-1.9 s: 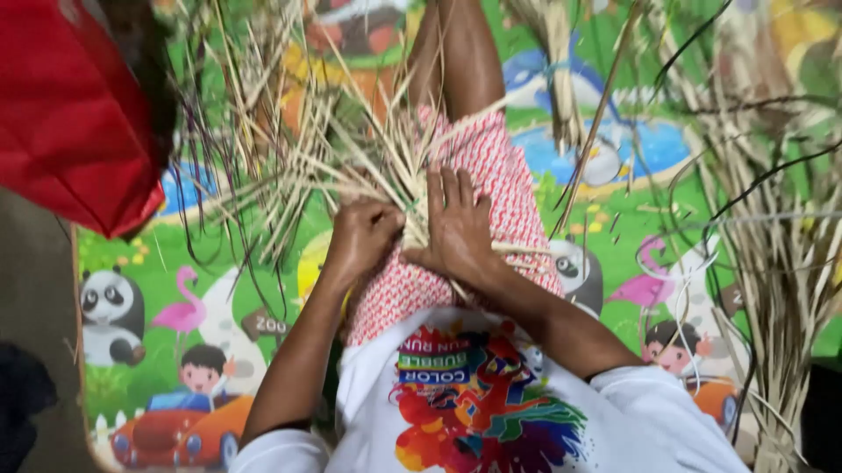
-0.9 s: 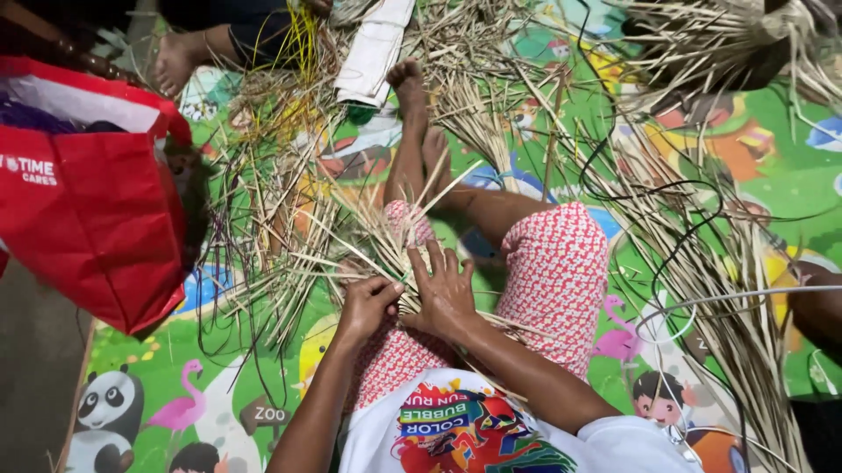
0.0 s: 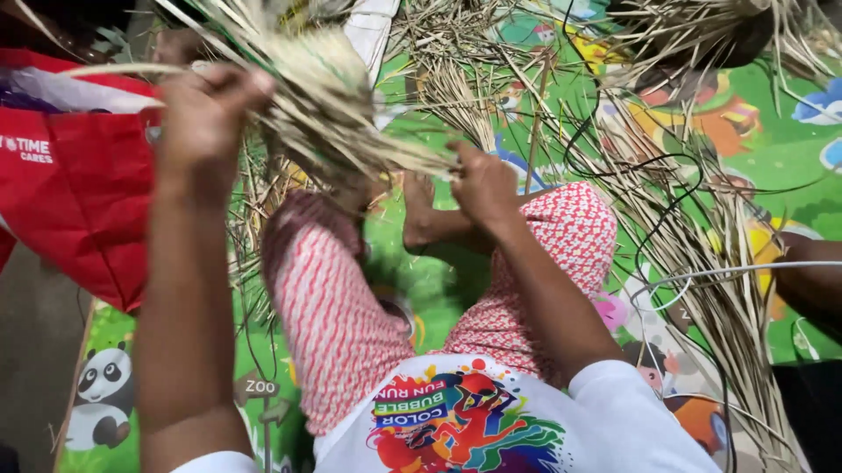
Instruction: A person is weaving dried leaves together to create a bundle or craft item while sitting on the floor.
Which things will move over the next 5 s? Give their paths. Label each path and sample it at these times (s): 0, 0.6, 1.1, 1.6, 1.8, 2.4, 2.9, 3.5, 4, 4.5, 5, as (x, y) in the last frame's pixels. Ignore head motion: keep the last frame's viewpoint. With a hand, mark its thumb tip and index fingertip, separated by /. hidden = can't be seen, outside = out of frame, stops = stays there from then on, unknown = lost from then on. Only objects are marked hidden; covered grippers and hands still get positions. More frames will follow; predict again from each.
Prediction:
partly woven leaf craft with loose strands: (313, 85) hidden hidden hidden hidden hidden hidden (403, 160) (400, 229) (413, 232) (417, 245)
small bunch of loose dried leaf strips: (278, 200) (278, 200) (278, 200) (278, 200) (278, 200) (278, 200) (278, 200) (278, 200) (278, 200) (226, 355) (196, 164)
right hand: (459, 172)/(453, 146) (446, 159)/(469, 137) (464, 198)/(476, 189) (467, 185)/(478, 189) (459, 218)/(492, 191) (426, 310)/(444, 291) (429, 315)/(440, 310) (389, 214)/(412, 167) (416, 258)/(419, 200) (427, 253)/(430, 199) (427, 271)/(436, 214)

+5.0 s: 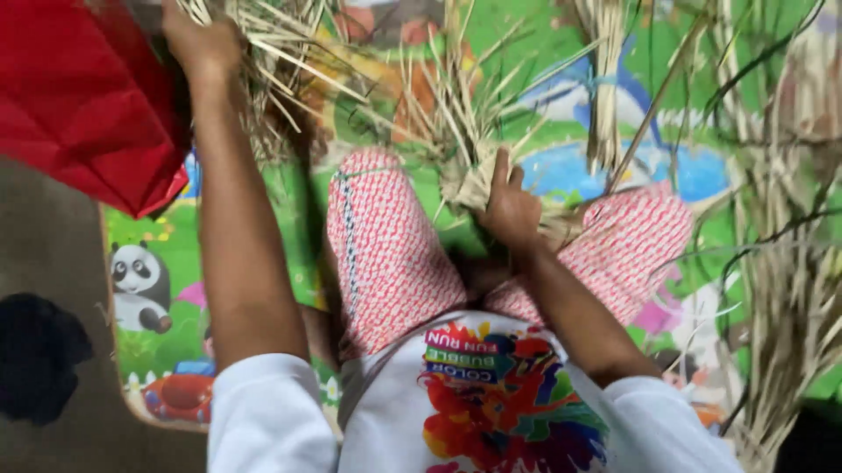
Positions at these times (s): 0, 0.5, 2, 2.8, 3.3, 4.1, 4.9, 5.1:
partly woven leaf craft with loose strands: (474, 177) (462, 182) (475, 191) (474, 184) (477, 187) (482, 186) (495, 189) (475, 190)
small bunch of loose dried leaf strips: (230, 20) (270, 18) stops
left hand: (220, 22)/outside (362, 103)/(353, 100) (376, 179)/(373, 176) (455, 179)/(454, 186) (459, 186)/(456, 185) stops
right hand: (477, 208)/(507, 148) (462, 217)/(493, 163) (459, 223)/(507, 173) (460, 224)/(506, 172) (459, 225)/(508, 173) (467, 227)/(519, 175) (529, 254)/(548, 249) (479, 182)/(479, 180)

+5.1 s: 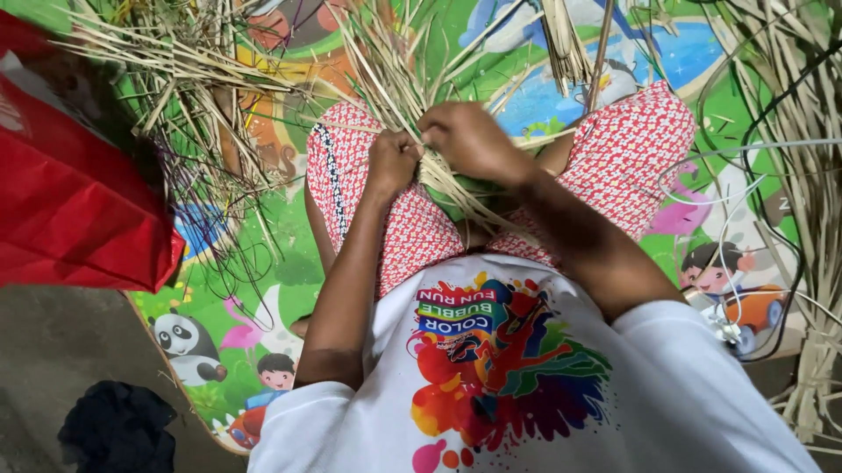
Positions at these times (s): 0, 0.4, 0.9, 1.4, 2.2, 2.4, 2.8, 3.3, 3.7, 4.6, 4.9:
partly woven leaf craft with loose strands: (432, 147) (426, 144) (446, 140) (447, 138) (448, 133) (446, 137) (447, 140) (446, 136) (436, 134) (445, 133) (443, 133)
left hand: (416, 152)/(418, 153) (415, 155)/(421, 156) (421, 155)/(425, 152) (423, 155)/(427, 153) (421, 153)/(428, 153) (423, 155)/(429, 152) (424, 156)/(432, 151) (424, 156)/(430, 153) (437, 158)/(435, 153) (428, 147)/(427, 144) (431, 150)/(429, 154)
right hand: (424, 138)/(425, 136) (413, 142)/(416, 138) (438, 162)/(432, 162) (437, 163)/(441, 177) (455, 143)/(451, 145) (464, 152)/(455, 157) (472, 149)/(482, 147) (443, 162)/(444, 168) (428, 131)/(429, 142) (438, 165)/(438, 170) (445, 163)/(443, 158)

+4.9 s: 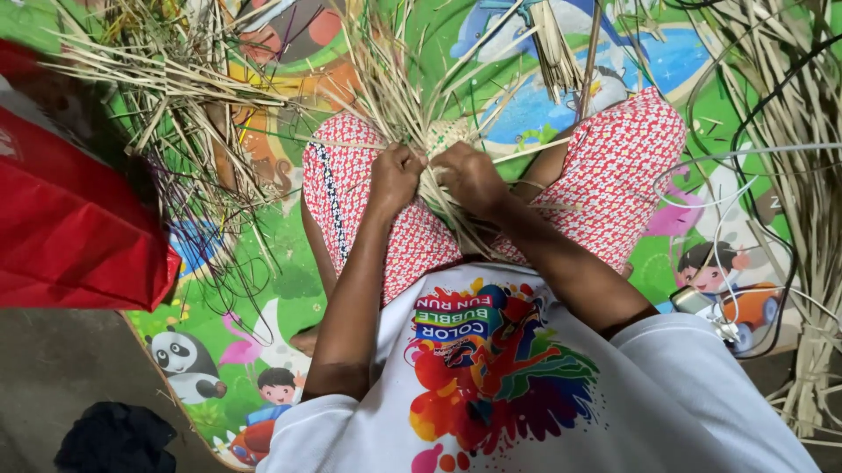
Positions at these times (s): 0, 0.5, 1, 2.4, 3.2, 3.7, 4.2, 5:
left hand: (425, 161)/(423, 165) (432, 164)/(433, 166) (427, 157)/(418, 161) (368, 89)/(372, 87) (280, 118)/(261, 94) (412, 151)/(410, 155) (419, 147)/(418, 151) (408, 147)/(408, 141)
right hand: (440, 173)/(437, 169) (419, 149)/(425, 159) (433, 143)/(424, 140) (429, 191)/(439, 109) (435, 187)/(439, 108) (432, 186)/(442, 106) (434, 185)/(443, 106) (420, 151)/(411, 144)

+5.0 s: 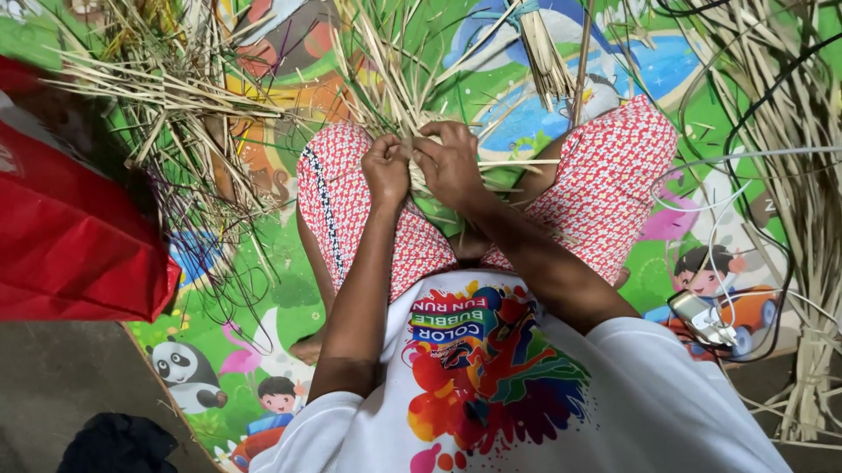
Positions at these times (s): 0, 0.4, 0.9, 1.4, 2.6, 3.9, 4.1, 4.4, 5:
partly woven leaf craft with loose strands: (418, 147) (419, 150) (423, 150) (426, 149) (435, 138) (440, 145) (438, 149) stops
left hand: (404, 149)/(404, 143) (410, 146)/(405, 145) (415, 144)/(408, 143) (413, 146)/(410, 143) (419, 149)/(423, 139) (426, 145)/(422, 144) (431, 148)/(424, 148) (427, 147)/(419, 139) (430, 144)/(427, 151)
right hand: (415, 152)/(407, 146) (411, 141)/(407, 136) (413, 148)/(413, 139) (413, 146)/(411, 135) (424, 181)/(424, 170) (430, 194)/(428, 190) (456, 151)/(446, 142) (444, 144)/(431, 139) (437, 146)/(437, 147)

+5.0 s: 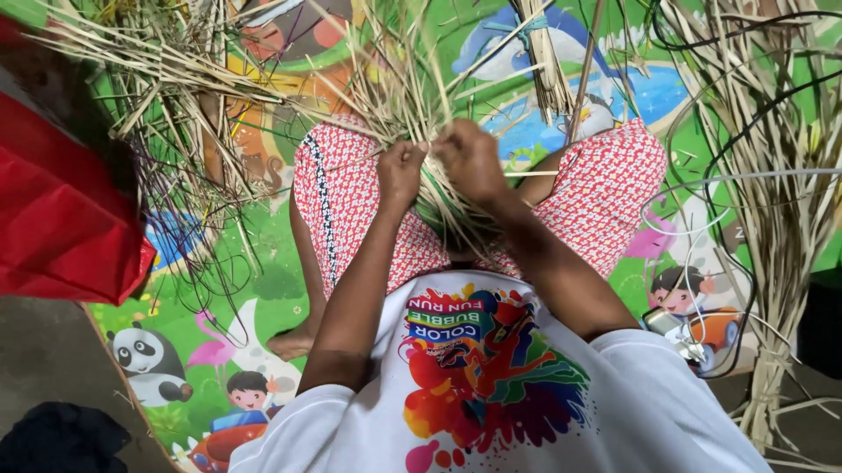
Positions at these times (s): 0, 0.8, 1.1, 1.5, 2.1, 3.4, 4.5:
partly woven leaf craft with loose strands: (429, 155) (426, 151) (422, 150) (421, 150) (417, 131) (426, 137) (422, 138)
left hand: (424, 146)/(421, 153) (406, 155)/(408, 153) (405, 156)/(407, 158) (404, 161)/(404, 163) (385, 137)/(389, 140) (404, 152)/(409, 149) (403, 146)/(406, 144)
right hand: (434, 148)/(434, 149) (412, 200)/(452, 124) (409, 197)/(447, 124) (408, 194)/(447, 124) (449, 224)/(449, 183) (420, 169)/(416, 165) (422, 158)/(421, 159)

